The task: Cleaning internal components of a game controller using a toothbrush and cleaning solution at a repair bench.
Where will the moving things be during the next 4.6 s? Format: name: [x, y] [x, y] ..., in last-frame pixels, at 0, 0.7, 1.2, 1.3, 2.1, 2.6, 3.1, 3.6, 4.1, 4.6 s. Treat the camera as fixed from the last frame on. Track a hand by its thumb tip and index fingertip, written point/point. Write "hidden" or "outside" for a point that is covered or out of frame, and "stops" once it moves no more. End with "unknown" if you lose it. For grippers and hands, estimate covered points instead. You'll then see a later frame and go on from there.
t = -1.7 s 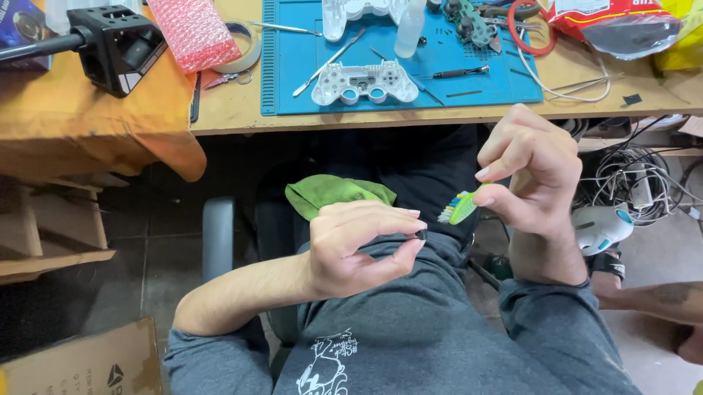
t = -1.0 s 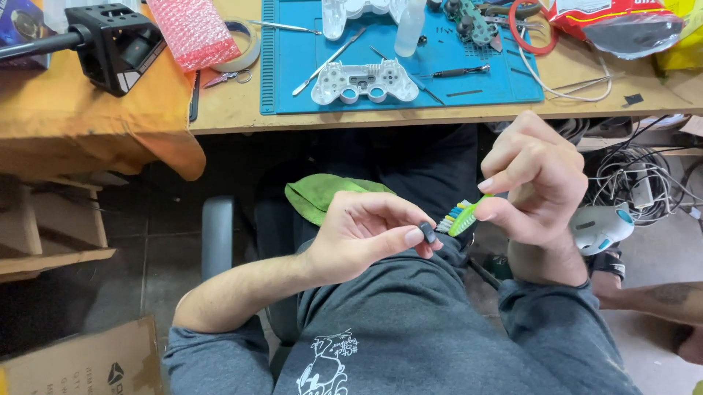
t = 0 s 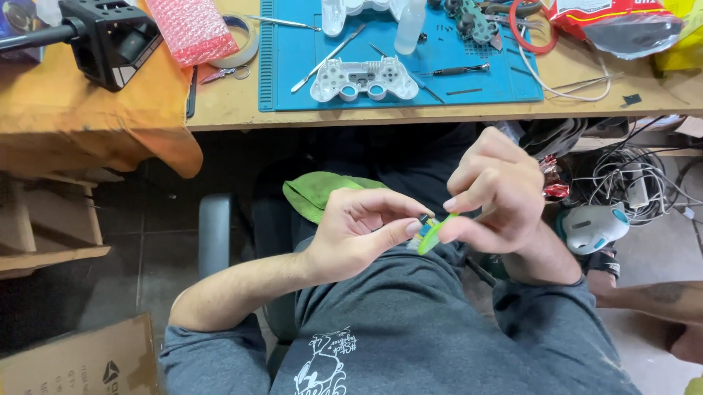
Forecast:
green toothbrush: [442, 226] [478, 217] [461, 215] [456, 224] [456, 212] [459, 204] [458, 205] [454, 204] [465, 170] [516, 259]
small black controller button: [424, 219] [429, 237] [429, 233] [428, 231] [428, 226] [428, 224] [427, 223] [417, 209] [414, 208] [430, 255]
left hand: [419, 228]/[428, 213] [420, 243]/[430, 227] [424, 240]/[430, 226] [421, 239]/[429, 222] [424, 236]/[431, 220] [428, 232]/[434, 216] [427, 232]/[432, 216] [415, 215]/[423, 199] [406, 212]/[418, 205] [423, 261]/[427, 242]
right hand: [441, 235]/[457, 207] [480, 224]/[497, 200] [460, 224]/[476, 199] [457, 231]/[471, 206] [452, 221]/[459, 195] [453, 213]/[464, 186] [456, 217]/[461, 187] [446, 217]/[461, 188] [466, 175]/[487, 159] [453, 300]/[459, 235]

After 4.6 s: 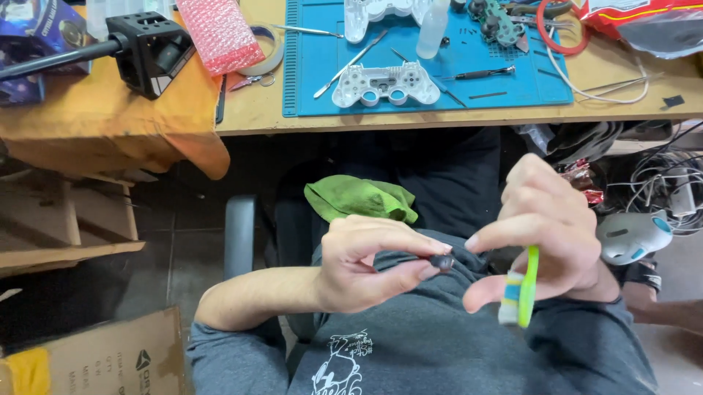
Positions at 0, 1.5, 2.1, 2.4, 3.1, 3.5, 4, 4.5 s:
green toothbrush: [532, 269] [513, 277] [463, 235] [461, 275] [461, 261] [489, 209] [457, 229] [481, 222]
small black controller button: [443, 262] [451, 303] [434, 281] [443, 273] [437, 272] [435, 260] [428, 249] [431, 246]
left hand: [435, 268]/[439, 250] [453, 317]/[450, 294] [429, 297]/[427, 276] [438, 295]/[434, 273] [436, 287]/[436, 265] [441, 265]/[429, 257] [438, 258]/[427, 241] [429, 261]/[425, 244]
right hand: [466, 309]/[473, 243] [467, 306]/[457, 289] [465, 247]/[460, 198] [453, 301]/[468, 244] [453, 284]/[468, 229] [485, 220]/[508, 168] [448, 244]/[464, 197] [438, 267]/[443, 209]

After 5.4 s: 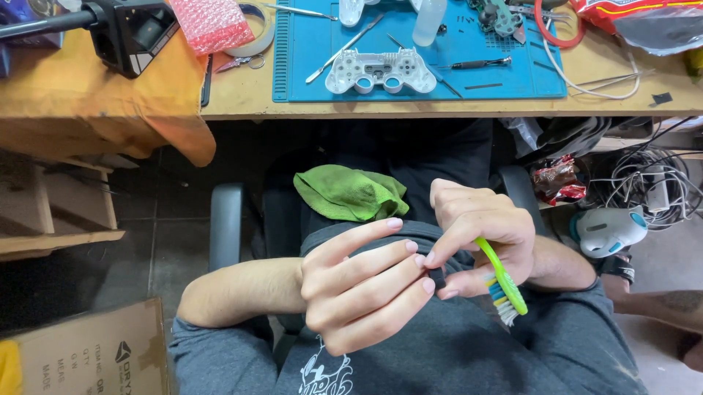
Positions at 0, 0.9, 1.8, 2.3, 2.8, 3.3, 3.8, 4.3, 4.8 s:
green toothbrush: [495, 264] [462, 184] [499, 42] [501, 46] stops
small black controller button: [435, 276] [425, 238] [418, 194] [417, 174] [393, 147] [381, 126] [382, 122] [428, 73] [411, 48]
left hand: [417, 295]/[428, 282] [425, 237]/[413, 233] [421, 196]/[413, 186] [423, 179]/[417, 170] [393, 148]/[391, 145] [378, 133]/[381, 120] [381, 132]/[378, 107] [347, 83]/[336, 79] [345, 81]/[328, 55]
right hand: [441, 295]/[429, 262] [486, 221]/[441, 151] [501, 44]/[502, 41] [500, 47]/[501, 44] [397, 160]/[395, 144] [387, 135]/[382, 111] [387, 127]/[378, 113] [436, 79]/[426, 65] [422, 56]/[414, 42]

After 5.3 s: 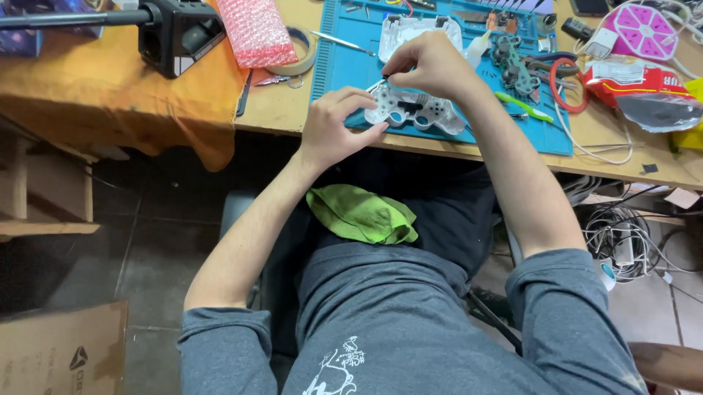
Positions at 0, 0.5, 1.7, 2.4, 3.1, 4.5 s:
left hand: [386, 122]/[376, 110] [386, 121]/[376, 110] [386, 122]/[375, 113] [387, 122]/[375, 112] [385, 122]/[374, 113] [440, 175]/[445, 171]
right hand: [392, 78]/[384, 77] [388, 84]/[383, 81] [389, 81]/[384, 85] [390, 85]/[380, 83] [399, 73]/[392, 73] [487, 98]/[496, 92]

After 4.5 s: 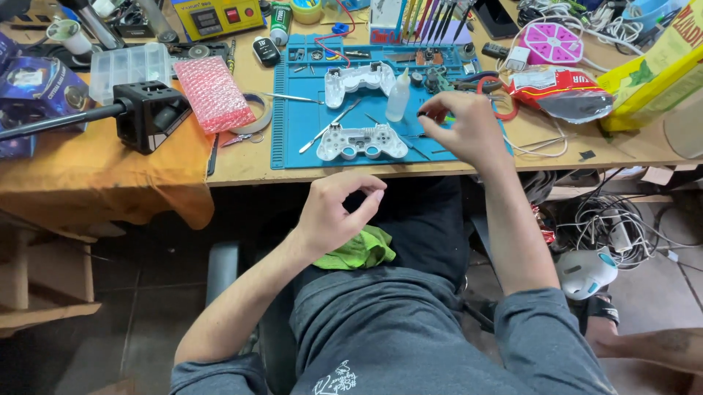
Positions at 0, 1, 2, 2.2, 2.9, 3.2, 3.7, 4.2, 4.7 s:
green toothbrush: [505, 140] [505, 140] [459, 119] [463, 119] [465, 196] [449, 199] [438, 215] [441, 210] [444, 209]
small black controller button: [422, 114] [402, 231] [395, 215] [399, 222] [410, 239] [414, 242] stops
left hand: [380, 192]/[384, 187] [399, 230]/[406, 220] [398, 229]/[400, 200] [402, 237]/[403, 204] [409, 254]/[415, 226] [413, 256]/[417, 229] [414, 255]/[420, 232] stops
right hand: [417, 120]/[423, 114] [412, 230]/[428, 203] [463, 123]/[470, 123] [466, 126]/[474, 122] [473, 183]/[459, 179] [439, 205]/[442, 183] [425, 227]/[435, 197] [427, 220]/[438, 194] [431, 224]/[440, 196]

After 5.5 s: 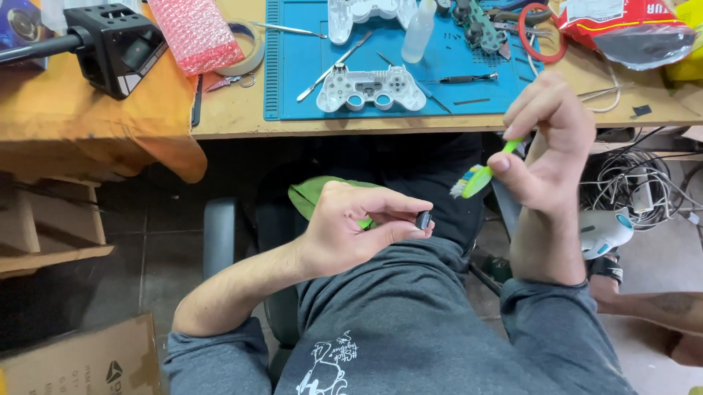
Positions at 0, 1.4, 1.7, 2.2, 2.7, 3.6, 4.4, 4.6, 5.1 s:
green toothbrush: [500, 157] [470, 168] [468, 173] [473, 180] [460, 188] [446, 194] [456, 208] [456, 210] [468, 234]
small black controller button: [423, 221] [419, 214] [417, 207] [417, 206] [413, 209] [412, 197] [413, 211] [414, 215] [420, 235]
left hand: [421, 232]/[429, 205] [417, 230]/[424, 202] [416, 224]/[422, 195] [417, 223]/[423, 190] [418, 225]/[424, 193] [401, 196]/[412, 185] [413, 219]/[420, 203] [415, 221]/[418, 208] [423, 236]/[423, 229]
right hand: [498, 156]/[516, 135] [455, 173]/[484, 151] [453, 182]/[486, 154] [460, 191]/[486, 162] [445, 198]/[476, 170] [404, 202]/[411, 187] [419, 200]/[422, 219] [421, 199]/[424, 221] [424, 221]/[424, 234]

